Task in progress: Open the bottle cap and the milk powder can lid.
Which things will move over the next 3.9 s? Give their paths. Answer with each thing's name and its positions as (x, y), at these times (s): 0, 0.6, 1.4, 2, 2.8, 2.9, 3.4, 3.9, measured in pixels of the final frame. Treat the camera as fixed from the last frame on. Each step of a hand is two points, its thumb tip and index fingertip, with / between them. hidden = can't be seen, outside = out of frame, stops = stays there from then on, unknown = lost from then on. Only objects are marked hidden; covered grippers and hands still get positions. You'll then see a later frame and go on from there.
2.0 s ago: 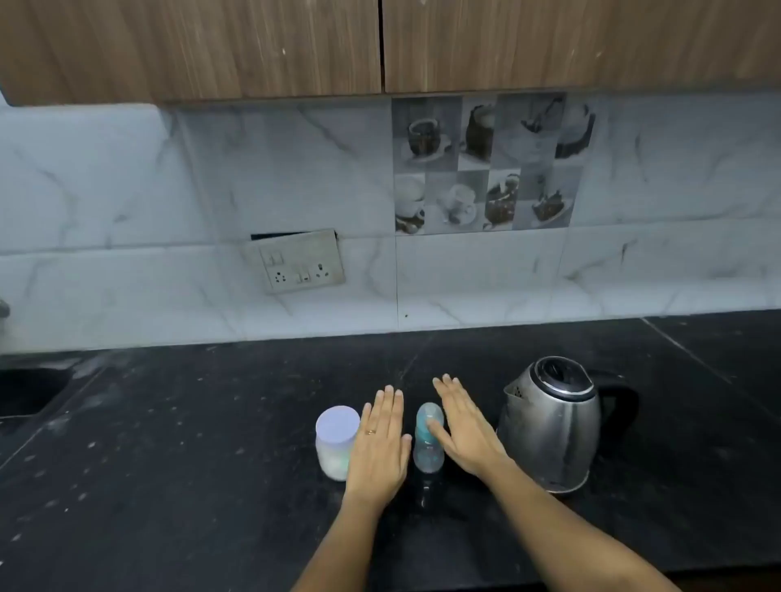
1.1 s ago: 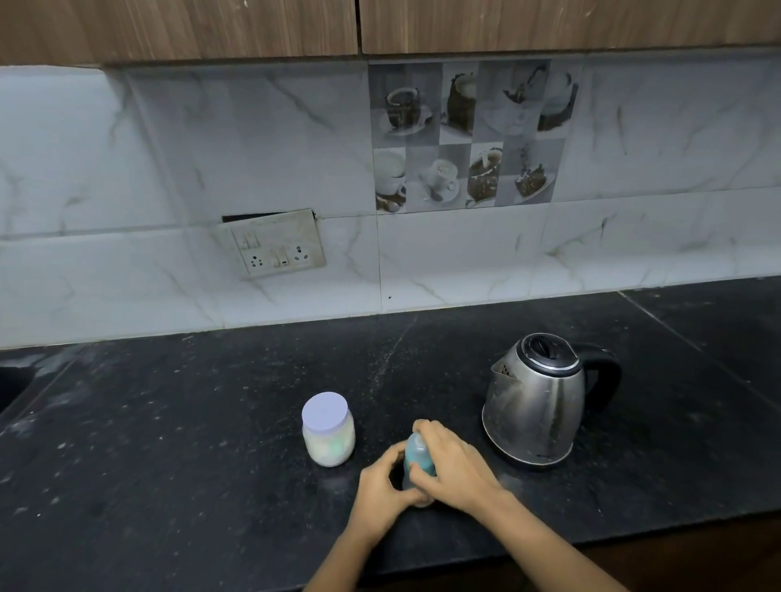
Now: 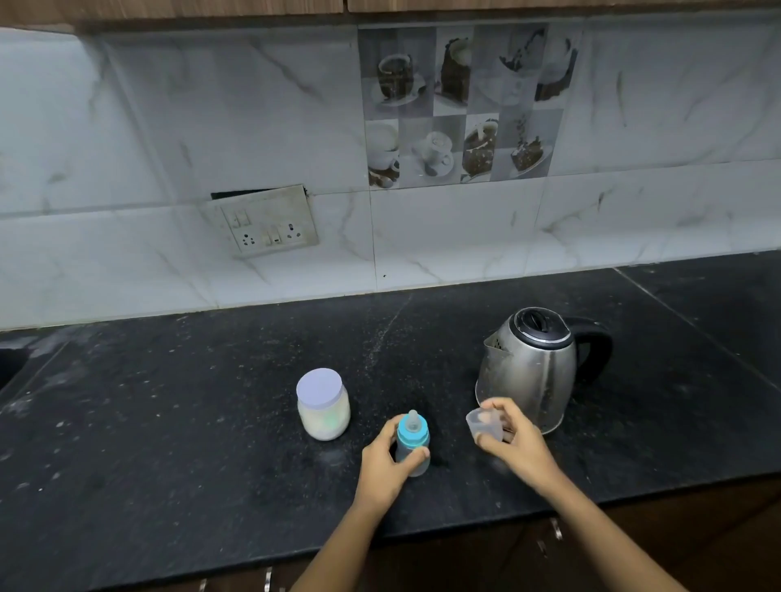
clear baby bottle: (412, 455) (413, 453) (411, 451) (412, 448) (416, 444) (414, 446) (397, 445) (397, 445)
clear bottle cap: (484, 425) (477, 454) stops
teal bottle ring with nipple: (412, 428) (413, 427) (411, 426) (415, 417) (483, 443) (482, 440) (476, 441) (470, 441)
milk powder jar: (325, 415) (325, 415) (325, 415) (325, 415) (325, 415) (325, 415) (325, 417) (299, 473)
lavender jar lid: (320, 387) (320, 387) (320, 387) (320, 387) (320, 387) (320, 387) (316, 386) (285, 442)
left hand: (426, 452)/(413, 417) (425, 460)/(412, 418) (425, 460)/(411, 422) (425, 461)/(409, 423) (427, 463)/(415, 424) (429, 468)/(409, 426) (335, 457)/(305, 431) (320, 483)/(274, 432)
right hand: (476, 442)/(479, 410) (432, 445)/(450, 405) (419, 447)/(410, 402) (417, 443)/(409, 404) (489, 457)/(463, 426) (484, 456)/(460, 419) (318, 407)/(319, 350) (275, 469)/(280, 412)

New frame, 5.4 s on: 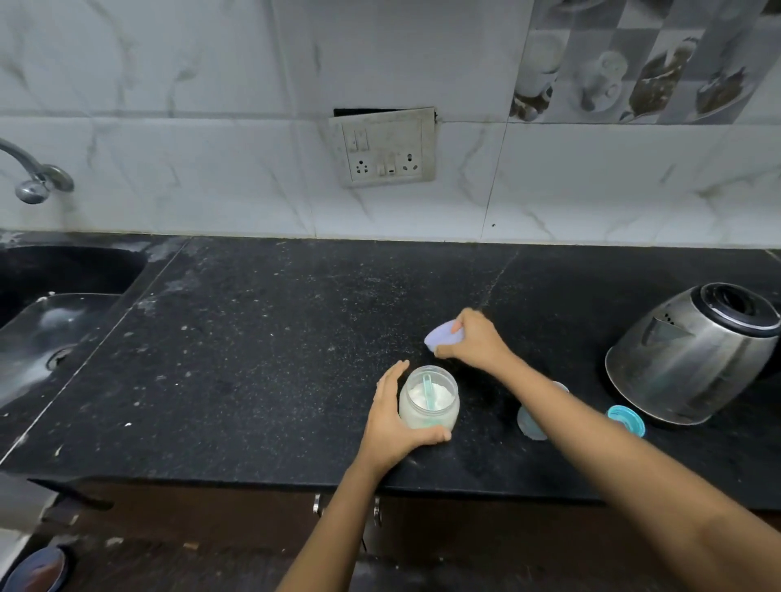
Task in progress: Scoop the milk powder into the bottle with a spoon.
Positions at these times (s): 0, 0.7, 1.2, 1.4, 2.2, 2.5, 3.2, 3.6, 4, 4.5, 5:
lavender jar lid: (443, 336) (428, 357) stops
small mint green scoop: (428, 391) (426, 393) hidden hidden hidden hidden hidden (422, 391) (443, 388) (462, 365) (574, 374)
left hand: (449, 432)/(408, 362) (445, 415)/(420, 371) (445, 417)/(420, 372) (444, 418)/(420, 371) (446, 417)/(420, 372) (446, 417)/(421, 372) (449, 419)/(422, 374) (451, 422)/(425, 376) (451, 422)/(422, 375) (465, 417)/(415, 357) (565, 434)/(525, 360)
right hand: (436, 353)/(455, 332) (427, 385)/(417, 377) (439, 375)/(432, 380) (428, 387)/(430, 397) (437, 377)/(444, 389) (429, 384)/(433, 399) (430, 393)/(435, 405) (427, 378)/(424, 384) (465, 376)/(465, 385) (488, 355)/(486, 361) (611, 370)/(607, 371)

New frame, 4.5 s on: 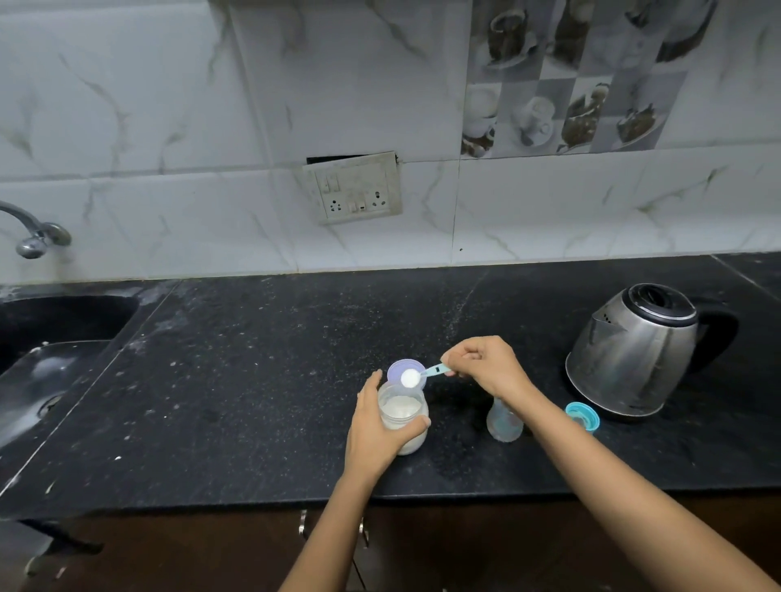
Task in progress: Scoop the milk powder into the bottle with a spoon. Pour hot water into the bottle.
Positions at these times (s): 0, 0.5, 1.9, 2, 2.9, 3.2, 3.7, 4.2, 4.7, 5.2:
clear baby bottle: (504, 420) (504, 420) (507, 407) (504, 408) (506, 409) (506, 409) (518, 402) (523, 393) (521, 383) (516, 382)
small mint green scoop: (426, 373) (527, 374) (516, 392) (518, 388) (400, 405) stops
steel electric kettle: (636, 349) (636, 349) (636, 349) (636, 349) (636, 349) (636, 349) (636, 349) (639, 353) (624, 353) (619, 355)
left hand: (428, 419)/(384, 370) (518, 427)/(481, 364) (518, 420)/(508, 387) (515, 421)/(504, 389) (478, 454)/(448, 414) (503, 440)/(470, 396) (523, 417)/(508, 385) (528, 408)/(511, 378) (531, 398)/(507, 367) (526, 399)/(503, 366)
right hand: (446, 361)/(444, 366) (555, 366)/(551, 366) (527, 382)/(521, 381) (532, 373)/(525, 372) (417, 386)/(408, 389) (524, 331)/(518, 330) (721, 292)/(714, 295) (715, 299)/(712, 316) (656, 291)/(667, 303) (613, 296)/(627, 302)

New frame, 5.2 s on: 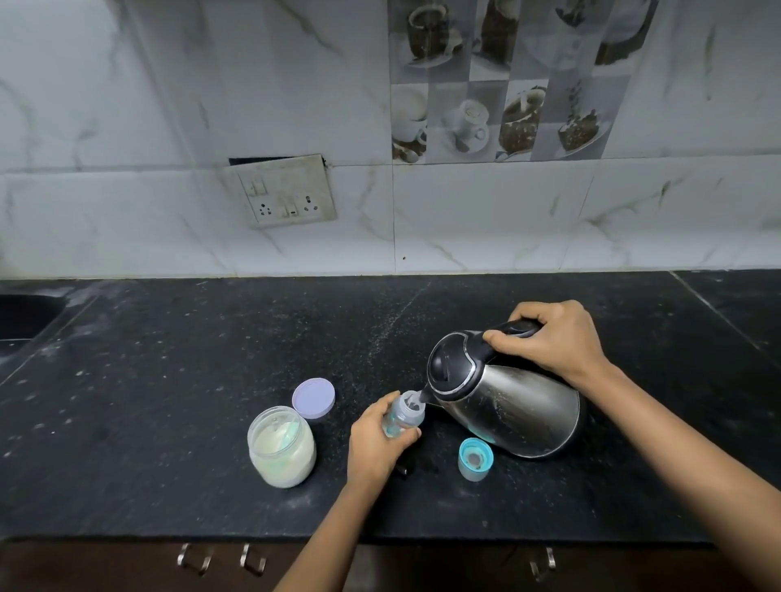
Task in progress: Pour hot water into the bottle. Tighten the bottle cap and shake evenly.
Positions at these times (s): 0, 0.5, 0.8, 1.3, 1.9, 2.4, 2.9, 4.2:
clear baby bottle: (403, 416) (401, 417) (401, 416) (405, 417) (407, 422) (408, 423) (409, 427) (404, 436)
steel electric kettle: (506, 394) (505, 396) (507, 391) (512, 389) (512, 390) (511, 388) (525, 384) (531, 376)
left hand: (417, 434)/(401, 395) (416, 435)/(401, 397) (417, 435)/(402, 397) (420, 434)/(404, 398) (421, 437)/(407, 403) (422, 437)/(408, 405) (420, 440)/(408, 407) (446, 498)/(425, 465)
right hand: (488, 332)/(512, 338) (479, 335)/(505, 340) (480, 329)/(509, 333) (488, 323)/(516, 329) (489, 325)/(515, 329) (513, 315)/(528, 327) (588, 304)/(598, 345) (455, 470)/(467, 437)

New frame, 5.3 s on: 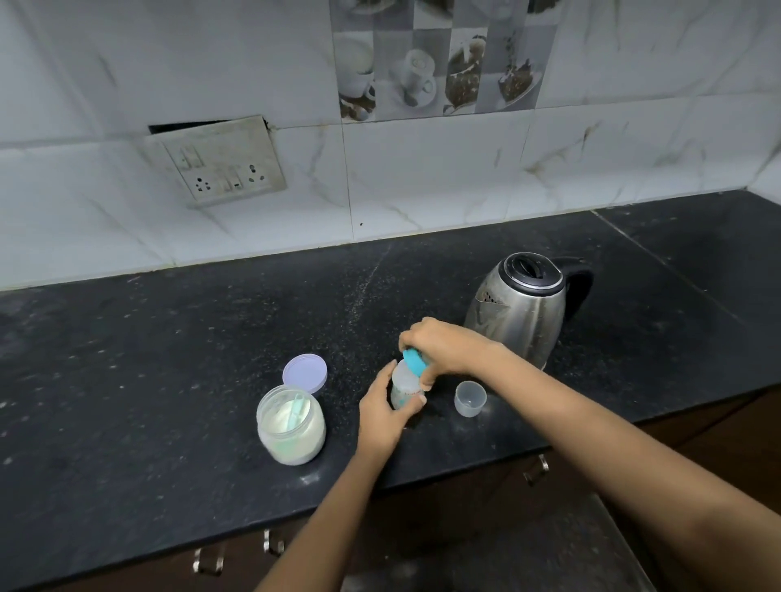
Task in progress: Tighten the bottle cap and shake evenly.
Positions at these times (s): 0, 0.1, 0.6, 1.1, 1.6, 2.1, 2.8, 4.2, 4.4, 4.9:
clear bottle cap: (470, 399) (470, 399) (470, 399) (470, 399) (470, 399) (470, 399) hidden (467, 404) (465, 380) (404, 361)
teal bottle ring with nipple: (415, 361) (407, 369) (412, 377) (408, 368) (411, 376) (405, 367) stops
right hand: (424, 384)/(404, 352) (421, 386)/(392, 361) (423, 373)/(397, 378) (414, 390)/(399, 361) (424, 369)/(396, 377) (395, 384)/(411, 364) (402, 389)/(405, 366) (465, 414)/(450, 386) (452, 388)/(464, 366) (401, 374)/(395, 343)

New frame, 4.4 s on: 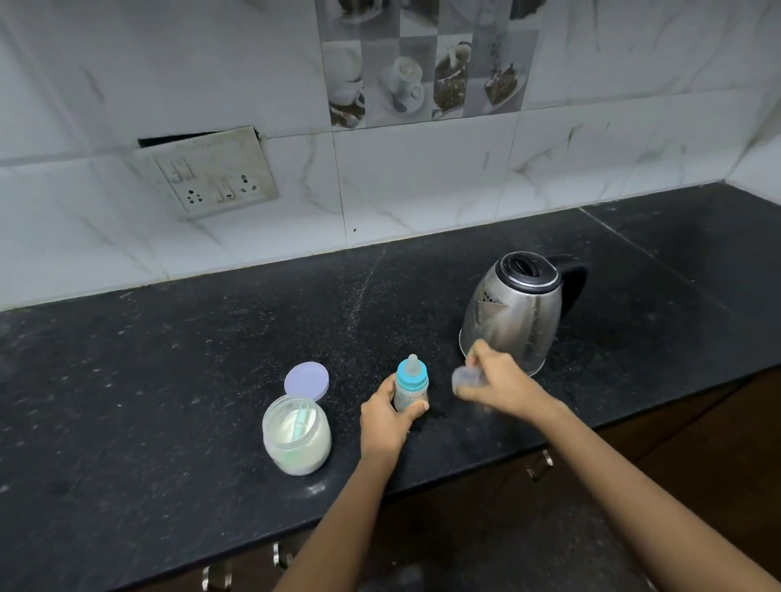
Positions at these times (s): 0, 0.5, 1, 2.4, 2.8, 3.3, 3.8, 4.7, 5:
clear baby bottle: (410, 397) (409, 397) (406, 396) (416, 397) (417, 393) (413, 350) (425, 355) (435, 357) (428, 357)
clear bottle cap: (467, 380) (406, 364) (409, 362) (413, 365) (420, 354) (416, 301) (411, 321) (403, 313) (408, 306)
teal bottle ring with nipple: (412, 372) (409, 373) (411, 374) (405, 374) (415, 370) (414, 314) (415, 330) (412, 327) (412, 321)
left hand: (424, 407)/(401, 373) (425, 406)/(407, 376) (424, 399)/(408, 374) (427, 405)/(409, 377) (405, 407)/(379, 375) (375, 406)/(354, 380) stops
right hand: (456, 389)/(466, 366) (405, 378)/(397, 347) (404, 383)/(412, 353) (400, 383)/(406, 355) (408, 397)/(402, 368) (418, 312)/(393, 315) (425, 322)/(398, 331) (421, 317)/(391, 326) (419, 314)/(394, 318)

